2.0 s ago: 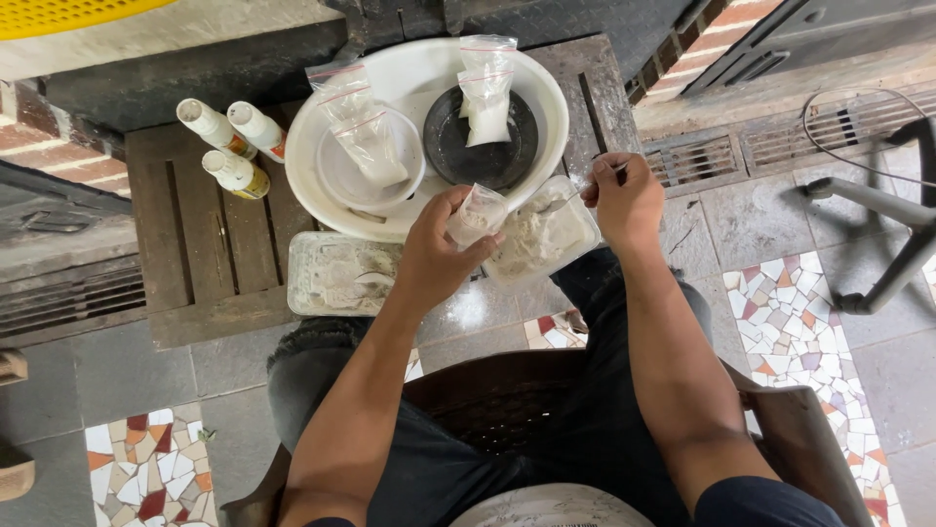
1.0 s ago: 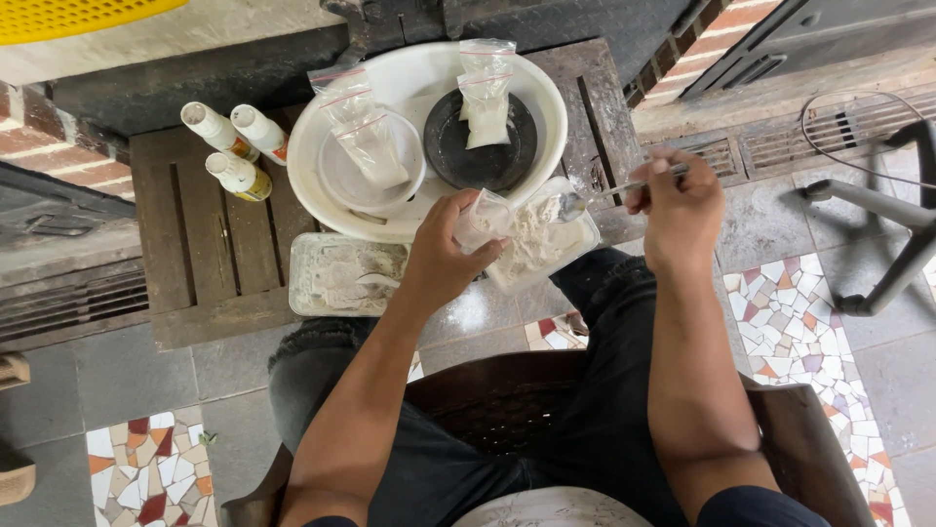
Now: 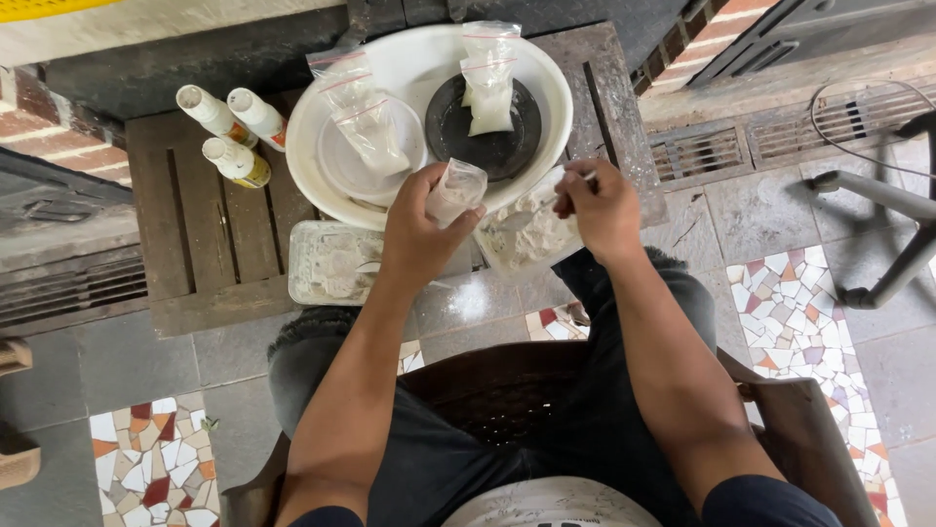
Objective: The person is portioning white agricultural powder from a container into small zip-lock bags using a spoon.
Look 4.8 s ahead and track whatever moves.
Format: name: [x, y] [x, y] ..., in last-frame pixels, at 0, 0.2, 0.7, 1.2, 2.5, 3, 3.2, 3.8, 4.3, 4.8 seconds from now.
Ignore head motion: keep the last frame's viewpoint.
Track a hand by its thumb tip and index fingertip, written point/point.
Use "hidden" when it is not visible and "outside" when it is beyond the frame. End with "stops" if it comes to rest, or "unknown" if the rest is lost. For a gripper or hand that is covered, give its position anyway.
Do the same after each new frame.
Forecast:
small clear zip-lock bag of powder: [456, 193] [462, 196] [465, 196] [519, 233] [562, 307] [568, 310] [571, 300] [470, 209] [459, 203] [500, 218]
metal spoon: [553, 198] [537, 196] [554, 192] [572, 185] [567, 194] [574, 190] [575, 191] [565, 194] [574, 192] [628, 179]
left hand: [482, 212]/[447, 170] [487, 218]/[456, 174] [489, 217]/[457, 175] [535, 272]/[517, 212] [569, 336]/[567, 293] [575, 338]/[574, 293] [580, 328]/[581, 279] [493, 241]/[471, 194] [486, 230]/[458, 185] [515, 242]/[497, 190]
right hand: [574, 176]/[567, 174] [557, 171]/[553, 172] [578, 169]/[572, 171] [593, 161]/[586, 166] [589, 163]/[582, 168] [606, 163]/[599, 163] [609, 162]/[601, 164] [594, 167]/[588, 171] [610, 163]/[600, 167] [691, 148]/[681, 140]

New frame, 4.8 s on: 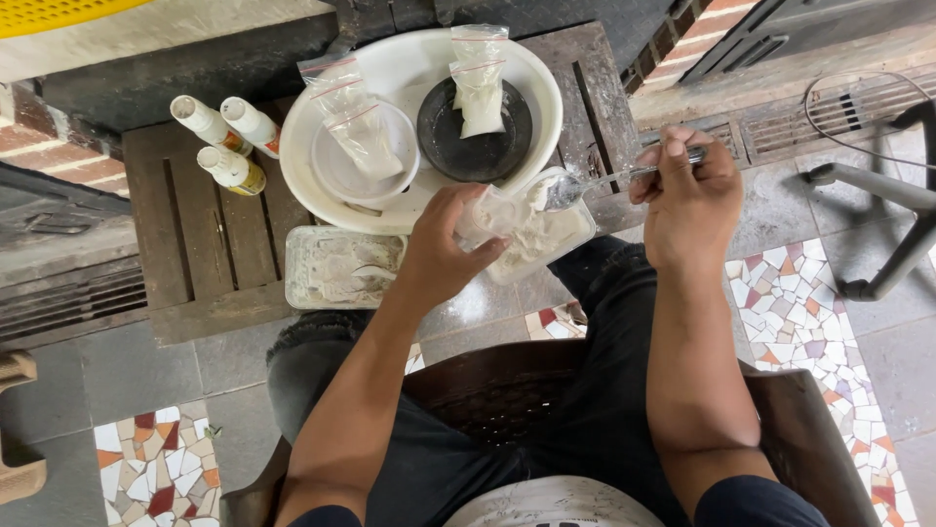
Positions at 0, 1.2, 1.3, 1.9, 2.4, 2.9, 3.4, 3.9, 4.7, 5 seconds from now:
small clear zip-lock bag of powder: [490, 218] [455, 199] [455, 200] [461, 206] [460, 204] [461, 205] [460, 204] [461, 205] [493, 220] [500, 227]
metal spoon: [616, 176] [565, 183] [563, 186] [567, 190] [568, 183] [575, 186] [568, 181] [584, 186] [634, 188] [603, 202]
left hand: [505, 241]/[487, 190] [485, 217]/[453, 178] [485, 218]/[452, 178] [483, 226]/[458, 186] [485, 227]/[457, 186] [484, 224]/[458, 187] [485, 224]/[459, 188] [485, 224]/[461, 189] [507, 239]/[490, 196] [510, 248]/[498, 209]
right hand: [676, 143]/[666, 135] [591, 158]/[583, 161] [590, 156]/[581, 161] [595, 155]/[585, 161] [603, 157]/[594, 161] [608, 154]/[597, 163] [607, 154]/[599, 159] [623, 154]/[614, 157] [705, 143]/[697, 142] [676, 164]/[664, 160]

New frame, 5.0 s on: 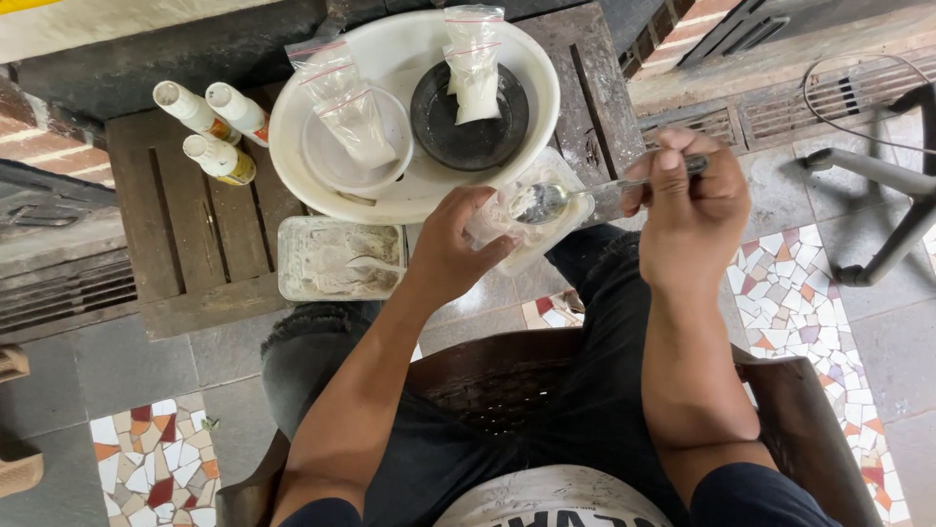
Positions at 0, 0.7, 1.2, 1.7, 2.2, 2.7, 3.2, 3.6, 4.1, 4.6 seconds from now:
small clear zip-lock bag of powder: [497, 215] [469, 197] stops
metal spoon: [603, 189] [606, 166] [553, 179] [565, 170] [563, 175] [568, 177] [568, 167] [558, 176] [561, 182] [555, 174]
left hand: [507, 237]/[495, 197] [490, 220]/[467, 183] stops
right hand: [679, 149]/[666, 145] [662, 137]/[649, 121] [568, 153]/[560, 145] [583, 146]/[577, 142] [575, 153]/[573, 154] [587, 146]/[579, 155] [597, 141]/[586, 144] [580, 147]/[572, 151] stops

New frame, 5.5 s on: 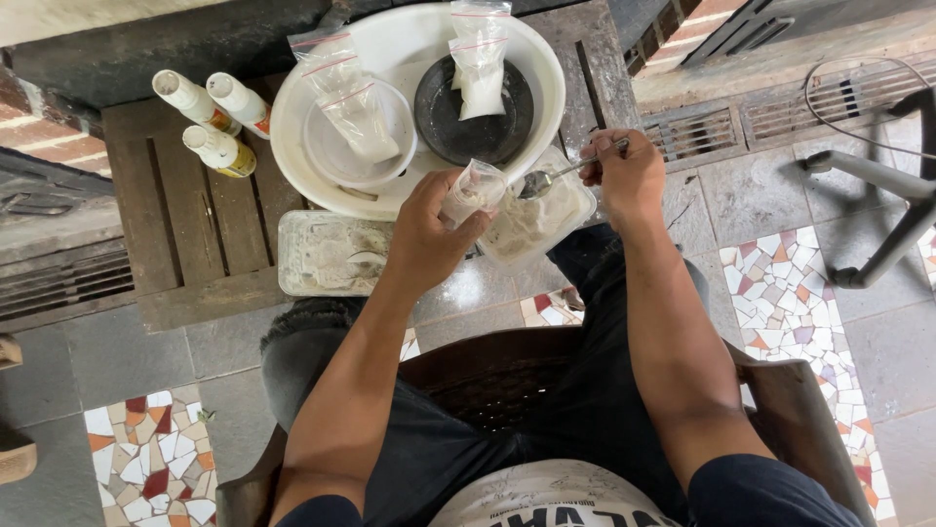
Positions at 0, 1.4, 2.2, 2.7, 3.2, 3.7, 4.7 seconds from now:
small clear zip-lock bag of powder: [472, 195] [485, 202] [489, 211] [564, 297] stops
metal spoon: [570, 168] [604, 168] [588, 173] [569, 178] stops
left hand: [489, 217]/[475, 180] [500, 223]/[485, 188] [503, 238]/[491, 199] [572, 317]/[565, 291] [566, 314]/[554, 286] stops
right hand: [610, 138]/[597, 142] [677, 130]/[662, 128] [627, 146]/[613, 144] [589, 150]/[577, 150] stops

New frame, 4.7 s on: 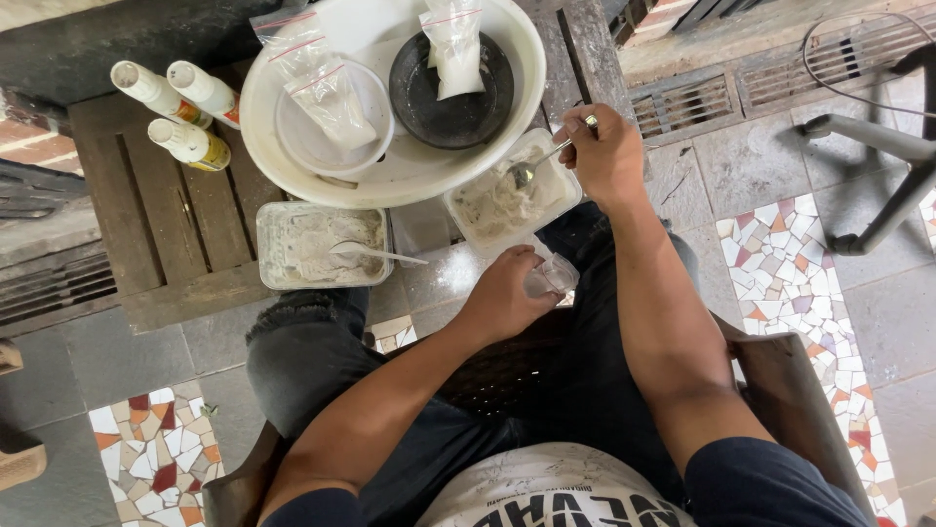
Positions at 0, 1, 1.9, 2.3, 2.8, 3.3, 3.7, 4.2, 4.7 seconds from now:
small clear zip-lock bag of powder: [551, 277] [482, 201] [528, 249] [547, 287] stops
metal spoon: [551, 152] [597, 148] [555, 146] [541, 160] [553, 144] [528, 161] [525, 158] [540, 159] [537, 151]
left hand: [558, 295]/[542, 266] [492, 220]/[472, 180] [538, 272]/[528, 228] [553, 310]/[545, 272] stops
right hand: [574, 122]/[565, 122] [667, 102]/[657, 101] [593, 117]/[581, 111] [563, 132]/[552, 126] [563, 128]/[556, 124] [528, 155]/[526, 146] [527, 159]/[523, 146] [537, 143]/[531, 128] [536, 138]/[531, 128]

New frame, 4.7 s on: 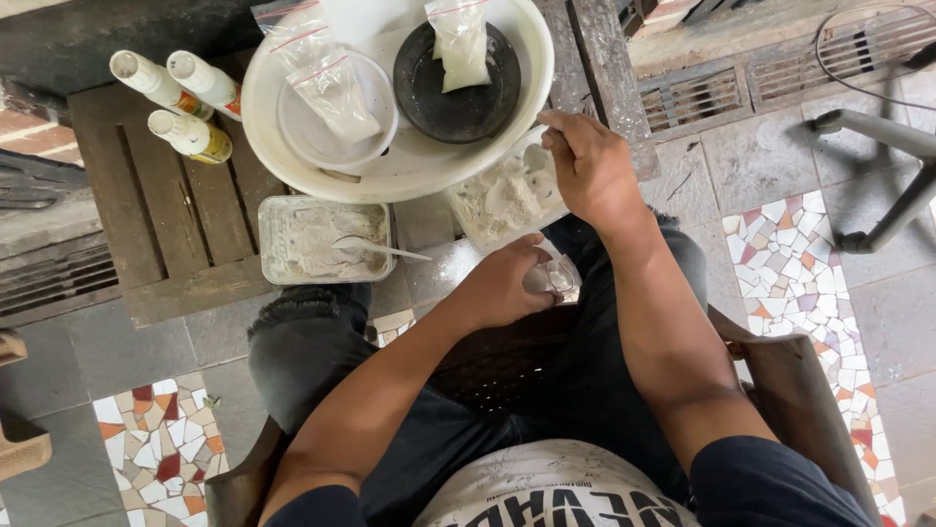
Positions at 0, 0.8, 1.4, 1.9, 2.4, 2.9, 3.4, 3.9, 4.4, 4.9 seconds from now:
small clear zip-lock bag of powder: [551, 278] [552, 278] [552, 279] [555, 275] [527, 231] [492, 204] [492, 205] [482, 199] [435, 166] [432, 164]
metal spoon: [544, 146] [540, 161] [545, 160] [574, 143] [638, 139] [608, 156] [580, 167] [575, 166] [533, 156] [550, 156]
left hand: [555, 303]/[548, 265] [556, 303]/[547, 264] [557, 304]/[548, 264] [560, 300]/[551, 254] [539, 253]/[528, 202] [512, 224]/[494, 176] [512, 224]/[493, 173] [500, 211]/[480, 176] [457, 182]/[440, 148] [456, 181]/[440, 155]
right hand: [543, 134]/[538, 122] [557, 131]/[548, 120] [568, 126]/[557, 116] [615, 98]/[601, 93] [725, 83]/[716, 87] [684, 102]/[673, 99] [635, 136]/[628, 117] [649, 154]/[636, 143] [553, 133]/[543, 126] [575, 123]/[564, 114]

